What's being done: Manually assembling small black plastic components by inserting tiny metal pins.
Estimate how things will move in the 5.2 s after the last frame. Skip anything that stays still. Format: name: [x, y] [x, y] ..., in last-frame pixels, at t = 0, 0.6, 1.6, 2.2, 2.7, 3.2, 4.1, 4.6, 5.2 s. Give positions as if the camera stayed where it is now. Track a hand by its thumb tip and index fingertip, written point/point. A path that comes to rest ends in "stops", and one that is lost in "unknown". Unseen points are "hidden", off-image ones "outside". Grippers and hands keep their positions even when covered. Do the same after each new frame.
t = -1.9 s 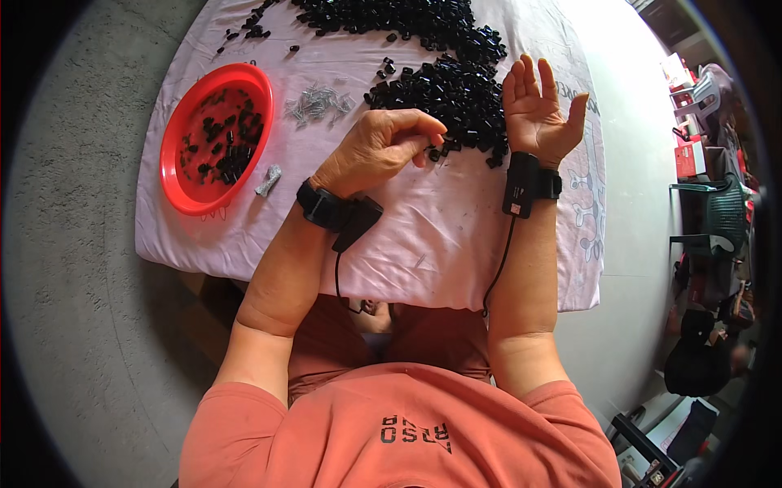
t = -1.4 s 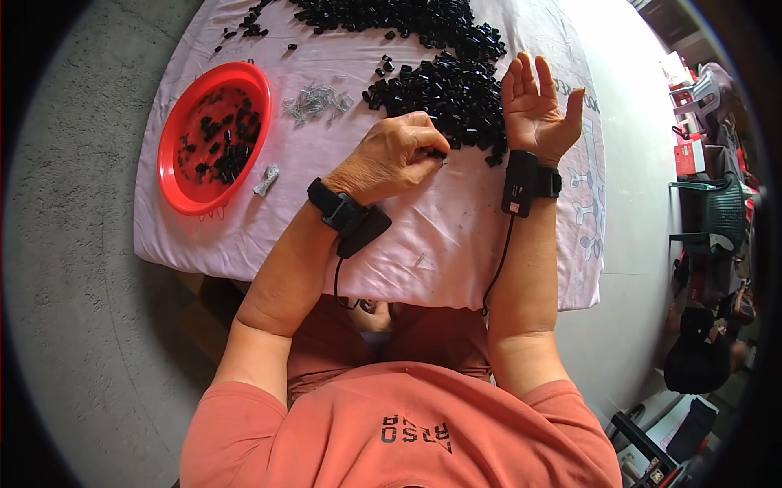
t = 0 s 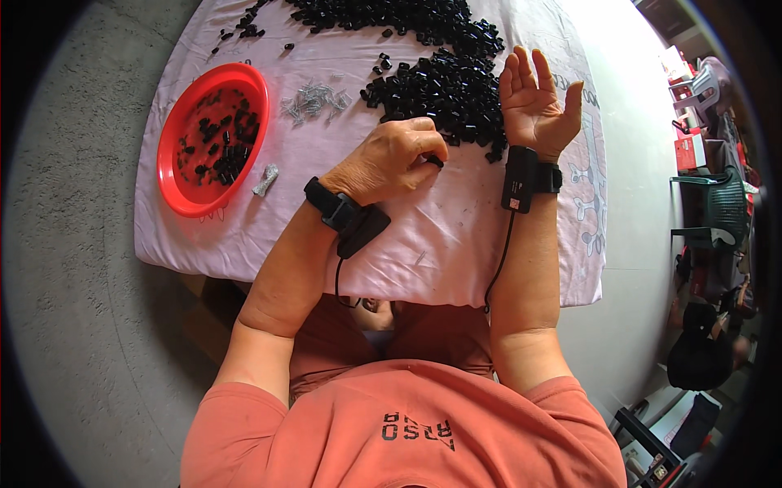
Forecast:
small black plastic piece: [435, 160] [405, 98] [433, 109] [459, 77] [473, 68] [473, 68] [469, 70] stops
left hand: [430, 165]/[442, 155] [404, 105]/[405, 95] [428, 120]/[431, 110] [391, 133]/[390, 133] [395, 109]/[404, 104] [388, 97]/[397, 85] [343, 108]/[348, 95] [350, 109]/[348, 102] [334, 100]/[333, 94]
right hand: [583, 85]/[536, 52] [476, 83]/[460, 80] [439, 109]/[440, 106] [472, 79]/[464, 69] [482, 71]/[471, 57] [480, 73]/[469, 60] [481, 76]/[467, 64] unknown

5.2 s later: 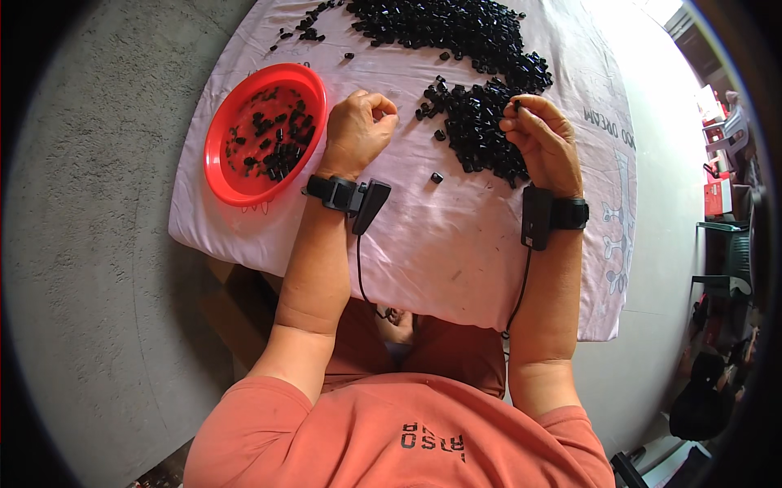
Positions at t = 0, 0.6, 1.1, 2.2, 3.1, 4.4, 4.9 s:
small black plastic piece: [516, 106] [511, 109] [487, 119] [461, 132] [462, 137] [490, 114] [469, 119]
small black plastic cap: [436, 178] [436, 178] [436, 178] [436, 178] [436, 178] [445, 170] [451, 117]
tiny metal pin: hidden hidden [428, 110] [460, 127] [462, 133] hidden hidden
left hand: [389, 115]/[388, 108] [395, 124]/[397, 119] [417, 112]/[421, 109] [447, 129]/[455, 124] [455, 133]/[458, 128] [437, 173]/[438, 168] [442, 125]/[448, 115]
right hand: [526, 111]/[515, 99] [522, 112]/[509, 99] [499, 120]/[488, 109] [472, 133]/[460, 127] [468, 133]/[462, 135] [501, 110]/[488, 104] [479, 121]/[470, 116]

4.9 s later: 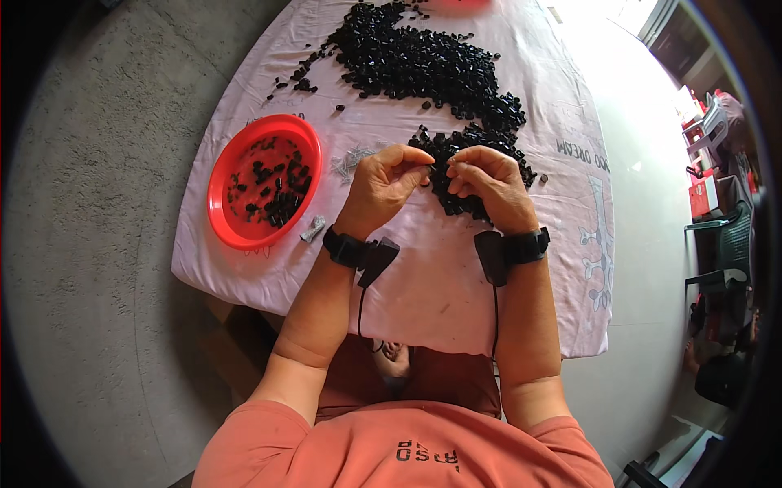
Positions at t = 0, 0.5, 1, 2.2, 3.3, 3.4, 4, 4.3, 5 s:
small black plastic piece: [450, 165] [444, 167] [443, 167] [437, 169] stops
right hand: [458, 166]/[450, 162] [454, 168]/[445, 166] [450, 167]/[443, 167] [444, 171]/[436, 170] [443, 165]/[437, 167] [443, 165]/[437, 167] [435, 169]/[433, 168] stops

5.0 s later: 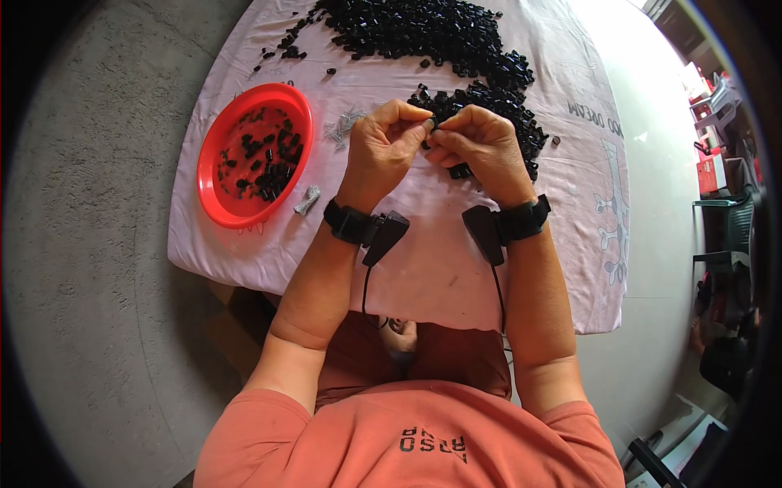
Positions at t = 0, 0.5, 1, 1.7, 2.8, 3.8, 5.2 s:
small black plastic piece: [434, 126] [433, 127] [434, 128] [437, 124] [433, 130] [419, 119] hidden
small black plastic cap: [434, 121] [433, 121] [432, 122] [435, 119] [431, 126] [417, 117] hidden
left hand: [426, 124]/[429, 120] [424, 123]/[428, 117] [426, 122]/[426, 118] [432, 136]/[429, 114] [437, 142]/[427, 117] [427, 126]/[416, 113] [274, 107]/[276, 96]
right hand: [438, 132]/[439, 132] [437, 130]/[447, 127] [439, 128]/[448, 127] [446, 127]/[450, 124] [442, 129]/[442, 125] [474, 107]/[463, 102] [468, 144]/[465, 131]

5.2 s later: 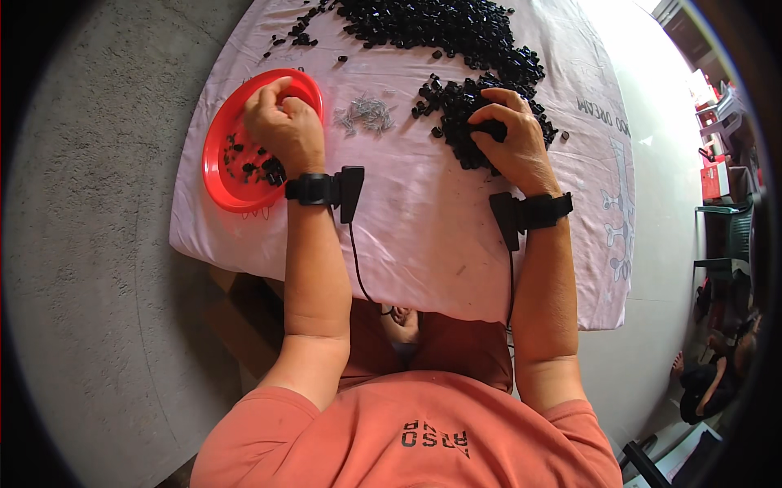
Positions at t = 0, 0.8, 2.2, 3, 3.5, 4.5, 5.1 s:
small black plastic piece: hidden [483, 106] [468, 104] [465, 104] [449, 113] stops
tiny metal pin: hidden hidden hidden [401, 106] [444, 106] stops
left hand: [285, 91]/[287, 80] [443, 146]/[446, 139] [384, 110]/[383, 108] [395, 107]/[399, 104] [433, 108]/[441, 102] [441, 111]/[444, 107] [439, 108]/[446, 101]
right hand: [479, 136]/[476, 122] [490, 110]/[485, 99] [473, 109]/[469, 102] [472, 110]/[462, 97] [458, 117]/[449, 109] [453, 117]/[443, 112] unknown

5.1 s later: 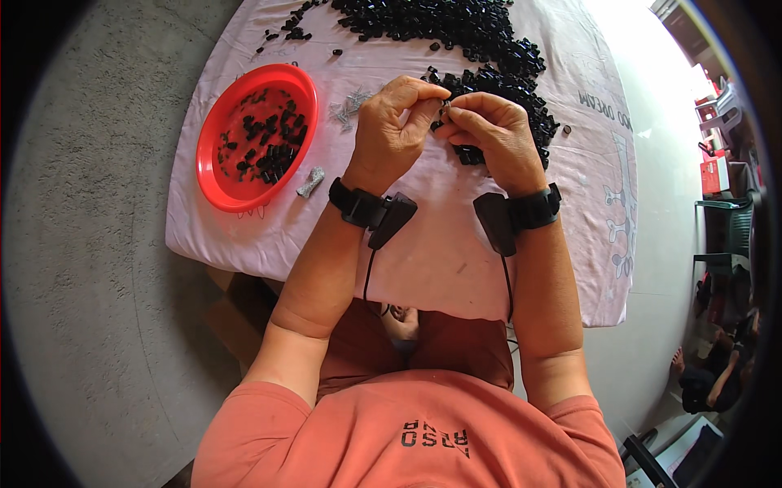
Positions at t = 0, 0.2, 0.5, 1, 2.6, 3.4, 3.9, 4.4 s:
small black plastic piece: [447, 108] [447, 108] [450, 107] [473, 92] [447, 109] stops
small black plastic cap: hidden hidden hidden [441, 124] [444, 102] stops
left hand: [437, 102]/[444, 94] [439, 103]/[446, 97] [436, 104]/[442, 96] [435, 129]/[432, 121] [436, 108]/[442, 94] stops

